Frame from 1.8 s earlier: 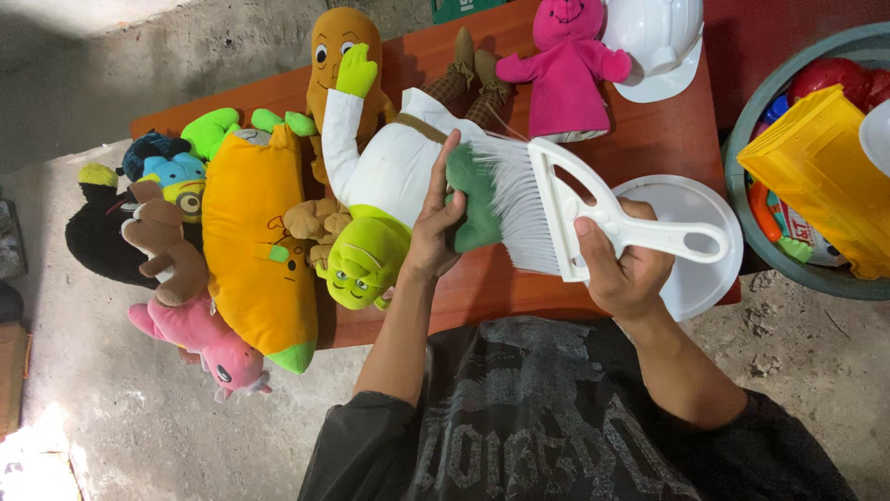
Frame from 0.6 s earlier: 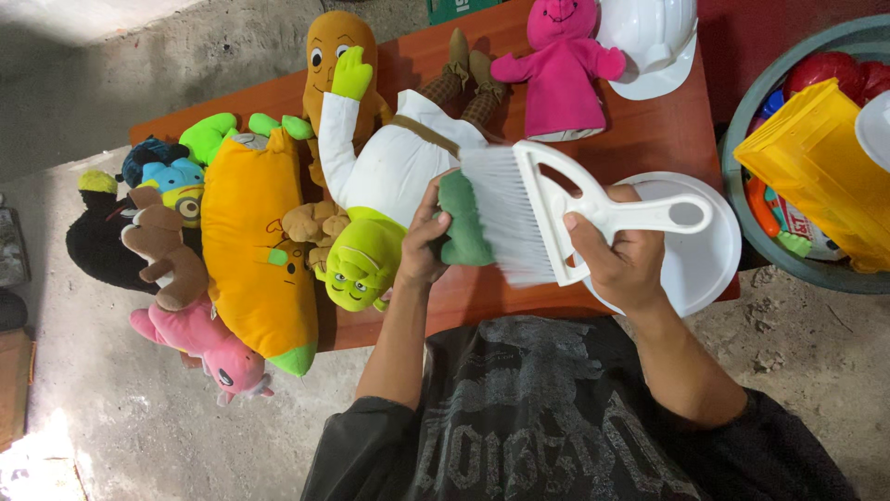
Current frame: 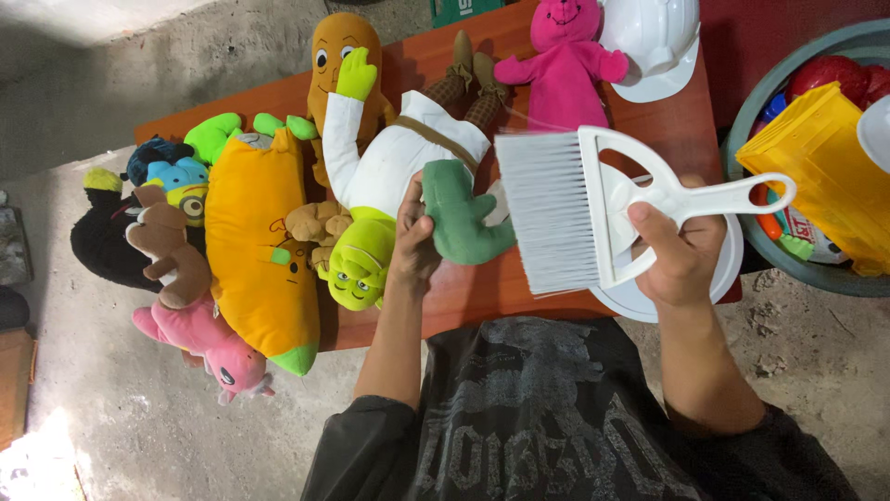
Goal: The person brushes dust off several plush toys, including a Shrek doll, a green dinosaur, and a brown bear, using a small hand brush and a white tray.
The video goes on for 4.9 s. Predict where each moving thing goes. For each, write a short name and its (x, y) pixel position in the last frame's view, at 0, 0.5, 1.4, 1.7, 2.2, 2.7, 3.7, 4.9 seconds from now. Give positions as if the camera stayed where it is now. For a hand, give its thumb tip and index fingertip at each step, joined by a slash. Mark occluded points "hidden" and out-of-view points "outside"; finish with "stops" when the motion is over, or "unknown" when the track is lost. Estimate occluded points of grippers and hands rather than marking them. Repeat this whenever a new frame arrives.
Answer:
small green dinosaur plush: (463, 216) (469, 225) (475, 210) (476, 217) (490, 188) (476, 176) (472, 189) (506, 216)
white hand brush: (612, 209) (572, 211) (587, 206) (606, 185) (562, 208) (521, 244) (573, 257) (631, 221)
left hand: (424, 220)/(435, 168) (446, 220)/(457, 182) (461, 215)/(462, 168) (469, 237)/(461, 170) (472, 195)/(444, 150) (386, 199)/(432, 150) (407, 202)/(429, 159) (508, 239)/(508, 193)
right hand: (641, 210)/(647, 210) (578, 215)/(582, 205) (598, 218)/(605, 203) (607, 200)/(615, 187) (563, 229)/(569, 215) (535, 260)/(528, 249) (585, 253)/(578, 248) (652, 219)/(646, 208)

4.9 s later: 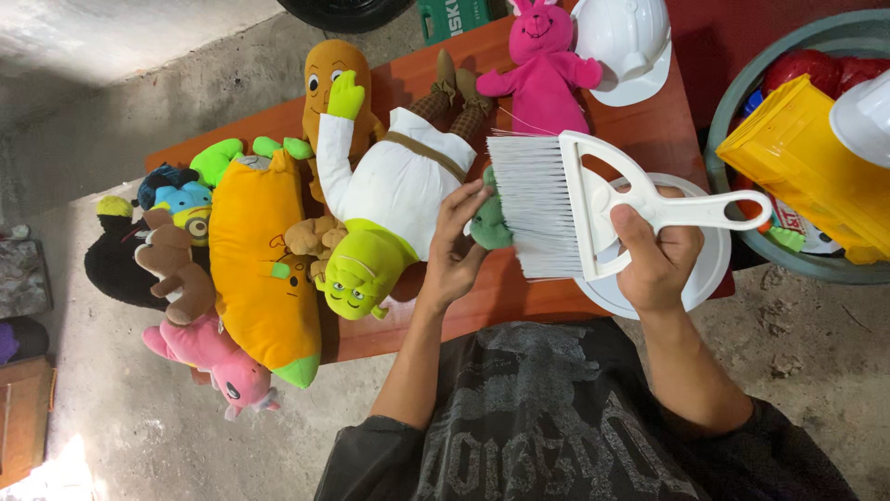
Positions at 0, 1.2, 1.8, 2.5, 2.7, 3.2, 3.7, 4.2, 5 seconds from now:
small green dinosaur plush: (491, 218) (485, 241) (406, 284) (419, 273) (428, 272) (494, 242) (624, 188) (688, 103) (668, 127)
white hand brush: (595, 207) (558, 214) (499, 224) (509, 278) (510, 270) (502, 270) stops
left hand: (495, 241)/(490, 195) (477, 244)/(471, 207) (372, 262)/(391, 233) (388, 252)/(402, 223) (397, 248)/(413, 220) (457, 217)/(469, 194) (584, 157)/(591, 136) (582, 172)/(583, 160) (559, 185)/(559, 175)
right hand: (624, 210)/(619, 200) (581, 201)/(583, 205) (530, 217)/(535, 222) (528, 262)/(544, 260) (530, 258)/(550, 259) (543, 257)/(549, 252) (659, 185)/(633, 166) (671, 124)/(708, 90) (634, 140)/(672, 110)

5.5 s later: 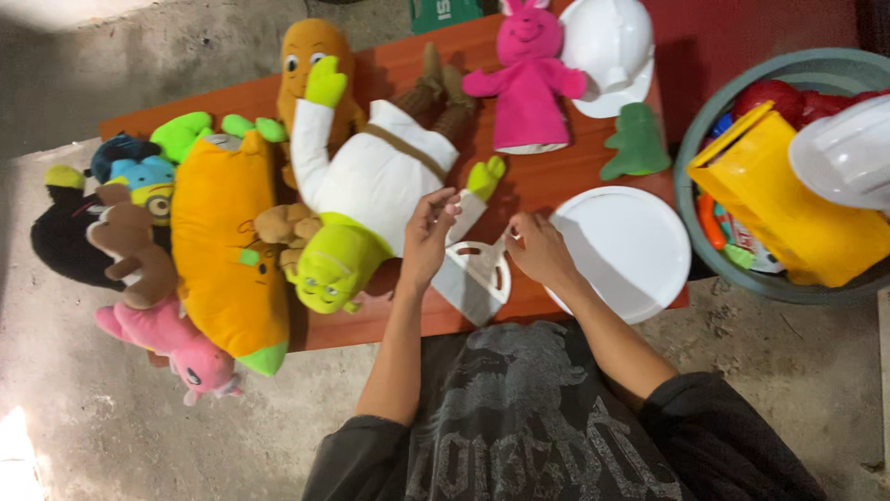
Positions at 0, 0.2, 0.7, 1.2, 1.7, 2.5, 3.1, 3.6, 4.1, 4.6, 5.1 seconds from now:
white hand brush: (478, 273) (479, 276) (495, 276) (479, 279) (435, 288) (401, 311) (469, 249) (448, 272) (392, 322) (345, 354) (378, 394)
tan plush dog with furry ears: (286, 231) (286, 231) (286, 231) (307, 233) (242, 254) (344, 271) (359, 264) (384, 249) (354, 283) (348, 241) (370, 249)
left hand: (452, 208)/(453, 193) (367, 226)/(368, 207) (299, 251)/(298, 234) (306, 240)/(297, 217) (241, 274)/(218, 252) (315, 272)/(336, 249) (357, 275)/(342, 238) (388, 266)/(372, 233) (403, 327)/(330, 230) (355, 295)/(348, 225) (373, 292)/(372, 237)
right hand: (507, 239)/(515, 227) (500, 258)/(514, 244) (521, 263)/(550, 247) (503, 261)/(514, 240) (476, 269)/(486, 239) (447, 294)/(456, 258) (507, 243)/(505, 215) (503, 256)/(500, 212) (436, 303)/(442, 277) (402, 341)/(402, 327) (453, 349)/(449, 344)

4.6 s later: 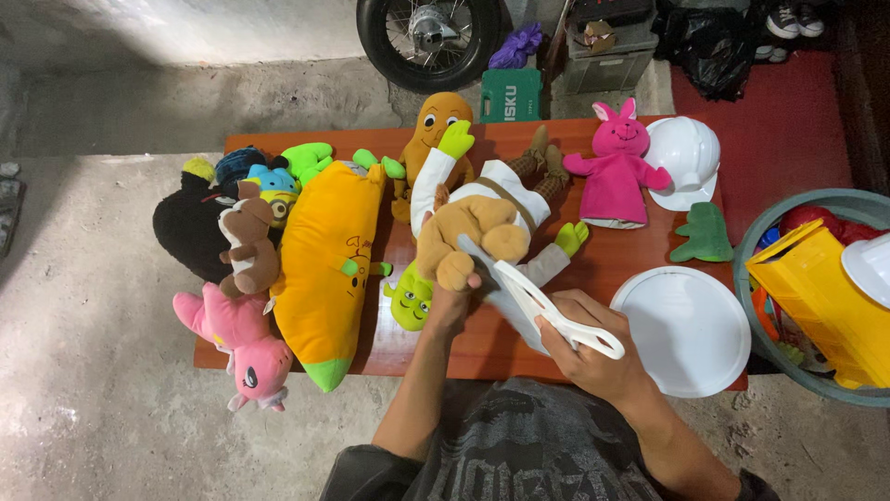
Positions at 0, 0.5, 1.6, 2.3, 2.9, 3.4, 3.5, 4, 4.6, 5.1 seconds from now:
white hand brush: (528, 299) (589, 319) (612, 271) (629, 247) (558, 287) (556, 308) (560, 304) (583, 274) (580, 264) (523, 301)
tan plush dog with furry ears: (470, 239) (484, 252) (483, 261) (481, 243) (465, 232) (475, 240) (478, 235) (477, 270) (484, 266) (482, 243)
left hand: (474, 285)/(455, 234) (481, 291)/(476, 248) (456, 290)/(471, 236) (468, 255)/(480, 239) (461, 249)/(473, 243) (442, 260)/(471, 246) (453, 271)/(480, 252) (468, 273)/(491, 252) (469, 263)/(491, 249) (466, 269)/(481, 264)
right hand: (541, 320)/(543, 307) (610, 324)/(610, 317) (635, 287)/(625, 274) (645, 261)/(655, 245) (566, 290)/(571, 283) (571, 311)/(574, 303) (573, 305)/(578, 294) (594, 276)/(598, 267) (591, 279)/(601, 268) (539, 310)/(539, 297)

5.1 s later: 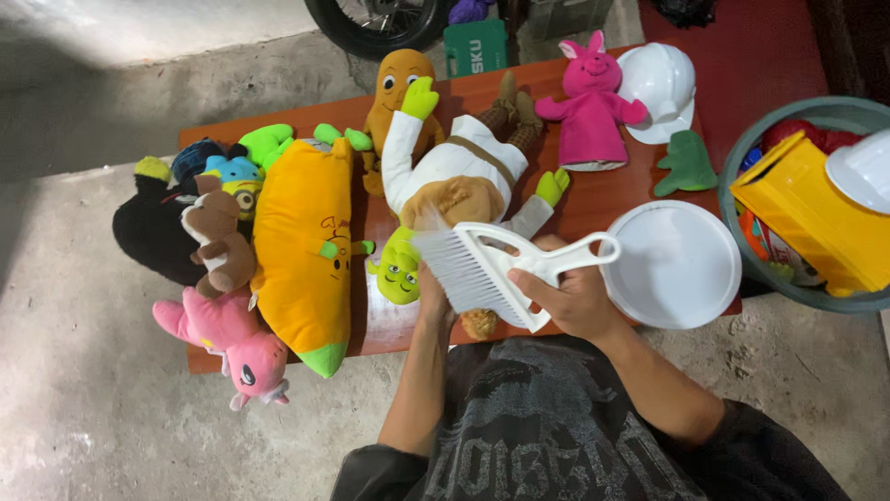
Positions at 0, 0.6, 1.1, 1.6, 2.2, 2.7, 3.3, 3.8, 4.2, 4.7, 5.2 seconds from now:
white hand brush: (498, 270) (527, 256) (581, 222) (532, 267) (613, 236) (508, 267) (595, 269) (535, 272) (618, 241) (577, 215) (611, 209)
tan plush dog with furry ears: (456, 216) (458, 267) (477, 245) (456, 214) (419, 205) (426, 198) (436, 199) (454, 193) (472, 220) (473, 231) (444, 247)
left hand: (443, 245)/(458, 237) (441, 241)/(470, 226) (451, 233)/(486, 227) (429, 223)/(470, 211) (394, 223)/(433, 200) (450, 232)/(452, 214) (428, 229)/(437, 217) (433, 224)/(454, 208) (460, 233)/(458, 229) (466, 245)/(458, 239) (453, 249)/(451, 242)
right hand: (516, 277)/(514, 264) (548, 267)/(548, 254) (596, 234)/(609, 228) (546, 279)/(548, 272) (627, 248)/(636, 237) (524, 279)/(530, 263) (610, 277)/(612, 262) (561, 289)/(557, 276) (620, 255)/(629, 240) (597, 231)/(599, 214) (621, 221)/(624, 212)

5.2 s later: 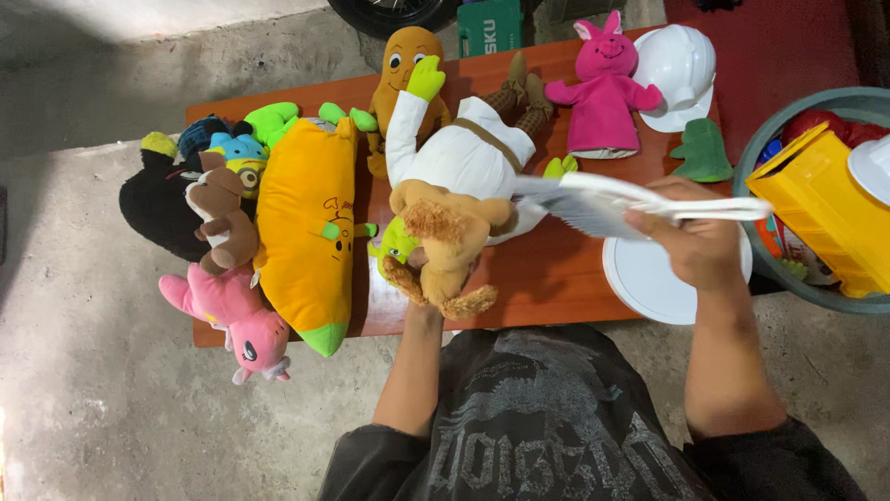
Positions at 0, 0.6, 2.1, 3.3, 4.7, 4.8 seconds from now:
white hand brush: (619, 203) (562, 265) (555, 262) (686, 253) (779, 249) (784, 248)
tan plush dog with furry ears: (448, 239) (441, 284) (452, 286) (580, 203) (636, 166) (636, 166)
left hand: (457, 242)/(455, 235) (453, 247)/(456, 237) (443, 247)/(454, 231) (542, 194)/(557, 192) (619, 140)/(615, 161) (630, 148)/(614, 160)
right hand: (629, 216)/(633, 207) (583, 276)/(576, 264) (558, 266)/(570, 266) (689, 261)/(702, 254) (787, 257)/(795, 253) (787, 256)/(795, 251)

